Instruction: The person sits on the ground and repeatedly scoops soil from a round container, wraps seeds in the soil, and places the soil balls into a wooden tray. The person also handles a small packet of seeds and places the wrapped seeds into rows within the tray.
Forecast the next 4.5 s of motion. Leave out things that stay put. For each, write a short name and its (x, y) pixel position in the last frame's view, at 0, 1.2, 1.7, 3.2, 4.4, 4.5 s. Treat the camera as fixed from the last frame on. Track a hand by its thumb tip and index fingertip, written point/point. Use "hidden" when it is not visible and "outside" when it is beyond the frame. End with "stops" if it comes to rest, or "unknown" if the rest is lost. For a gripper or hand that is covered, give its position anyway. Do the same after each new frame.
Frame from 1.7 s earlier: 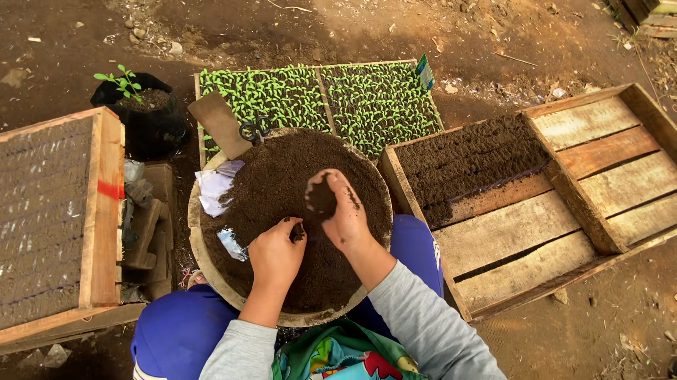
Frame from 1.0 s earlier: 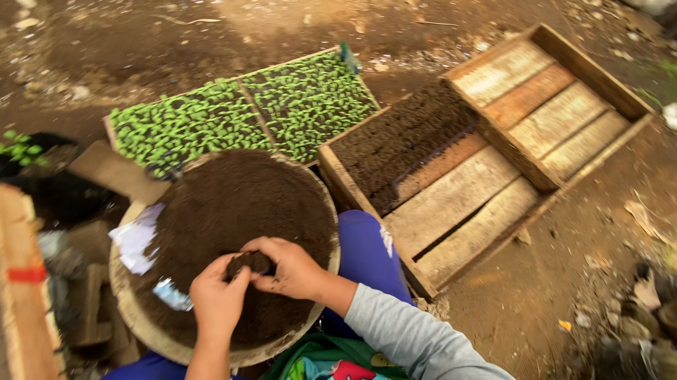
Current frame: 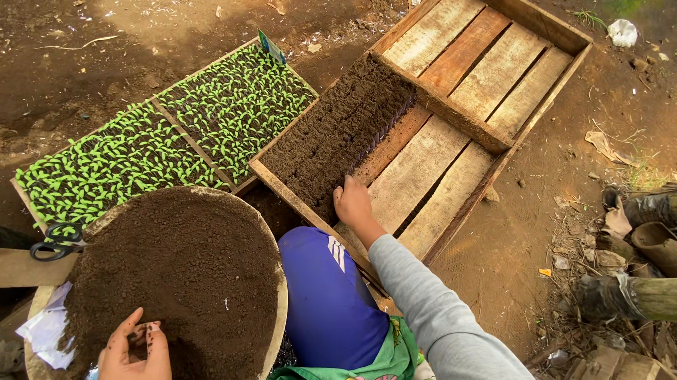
small plastic seedling bag: (341, 187) (314, 218) (352, 185) hidden hidden hidden
left hand: (151, 332)/(139, 309) outside/(44, 373) (99, 351)/(84, 337) (97, 363)/(81, 346) outside/(40, 372) outside/(43, 372)
right hand: (339, 186)/(345, 183) (220, 283)/(195, 270) (353, 191)/(364, 182) (346, 196)/(347, 179) outside/(179, 375) outside/(191, 374)

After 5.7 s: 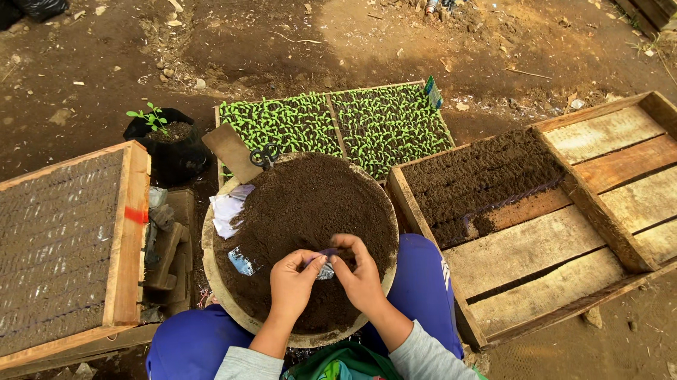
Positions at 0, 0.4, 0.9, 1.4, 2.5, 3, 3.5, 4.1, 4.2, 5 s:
small plastic seedling bag: (326, 264) (331, 259) (331, 261) (325, 272) (311, 264) (272, 249) (312, 251) (330, 250) (325, 249) (313, 247)
left hand: (322, 258)/(323, 263) (325, 260)/(326, 261) (326, 264)/(325, 264) (325, 261)/(327, 262) (315, 262)/(309, 242) (259, 251)/(259, 250) (300, 248)/(301, 243) (319, 247)/(321, 238) (317, 248)/(318, 237) (310, 239)/(315, 233)
right hand: (335, 258)/(336, 243) (338, 257)/(337, 259) (336, 266)/(332, 260) (329, 281)/(323, 270) (324, 283)/(321, 266) (285, 243)/(272, 226) (338, 210)/(330, 209) (330, 185)/(317, 189) (328, 192)/(309, 197) (331, 250)/(328, 239)

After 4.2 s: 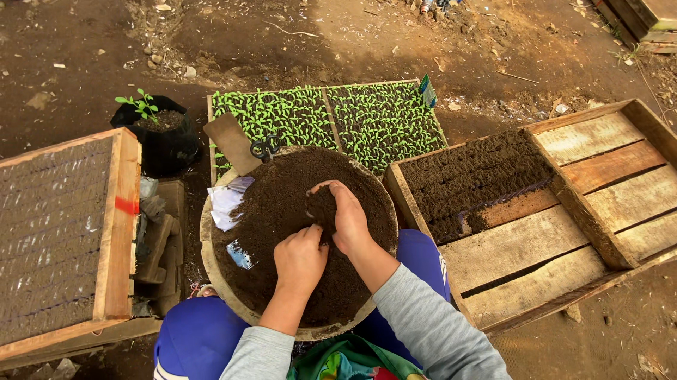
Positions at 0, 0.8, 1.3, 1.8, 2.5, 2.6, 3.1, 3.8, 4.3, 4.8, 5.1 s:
small plastic seedling bag: (326, 243) (315, 241) (308, 235) (322, 239) (480, 217) (481, 218) hidden hidden hidden hidden hidden
left hand: (318, 242)/(320, 231) (312, 232)/(317, 227) (307, 235)/(309, 230) (314, 246)/(318, 234) (315, 231)/(311, 220) (309, 234)/(307, 220) (289, 239)/(287, 224) (247, 232)/(253, 215) (248, 232)/(256, 216) (325, 258)/(325, 245) (311, 254)/(318, 246)
right hand: (332, 185)/(312, 190) (331, 244)/(328, 233) (330, 193)/(321, 194) (326, 256)/(321, 223) (469, 224)/(474, 217) (475, 223)/(482, 221) (459, 219)/(465, 215) (270, 280)/(261, 265) (298, 301)/(296, 290) (329, 248)/(328, 245) (326, 255)/(328, 257)

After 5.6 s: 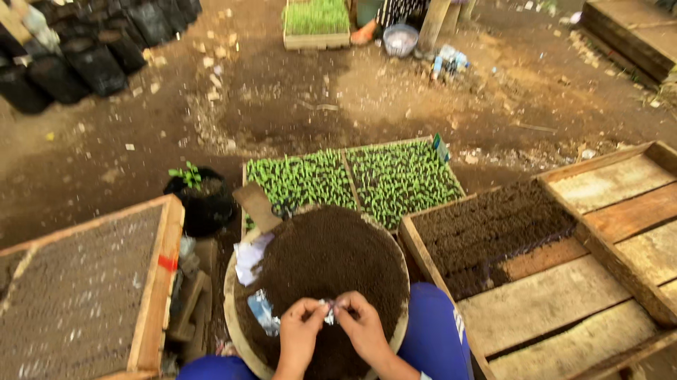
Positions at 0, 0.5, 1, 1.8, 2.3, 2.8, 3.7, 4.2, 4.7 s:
small plastic seedling bag: (329, 311) (330, 310) (339, 307) (340, 312) (334, 306) (313, 292) (326, 292) (311, 290) (315, 287)
left hand: (327, 306)/(323, 314) (325, 306)/(332, 310) (330, 306)/(335, 306) (332, 312)/(337, 312) (343, 306)/(330, 292) (301, 289)/(300, 293) (316, 285)/(317, 283) (311, 285)/(314, 280) (310, 283)/(313, 279)
right hand: (336, 308)/(338, 309) (335, 304)/(338, 314) (341, 309)/(342, 301) (344, 324)/(342, 315) (339, 322)/(348, 320) (365, 323)/(382, 298) (326, 225)/(316, 222) (324, 239)/(317, 244) (339, 261)/(334, 259)

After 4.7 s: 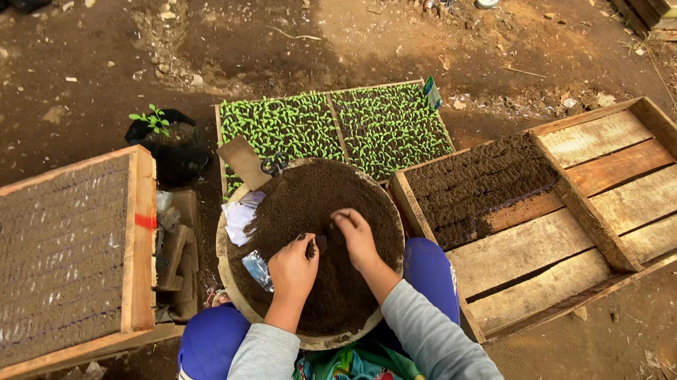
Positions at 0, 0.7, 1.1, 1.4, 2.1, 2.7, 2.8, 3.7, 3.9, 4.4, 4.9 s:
small plastic seedling bag: (314, 246) (320, 248) (361, 250) (488, 224) hidden hidden hidden hidden hidden hidden hidden
left hand: (309, 242)/(312, 238) (314, 250)/(316, 239) (342, 251)/(343, 243) (327, 260)/(322, 247) (290, 271)/(287, 256) (262, 250)/(267, 236) (259, 251)/(263, 237) (328, 269)/(336, 263) (329, 273)/(332, 272) (332, 281)/(331, 280) (330, 274)/(328, 269)
right hand: (337, 219)/(332, 216) (330, 267)/(324, 230) (367, 261)/(365, 237) (477, 230)/(487, 219) (471, 225)/(480, 218) (315, 285)/(304, 265) (285, 304)/(274, 282) (343, 271)/(343, 270) (340, 272)/(340, 274) (341, 283)/(336, 278) (337, 297)/(325, 287)

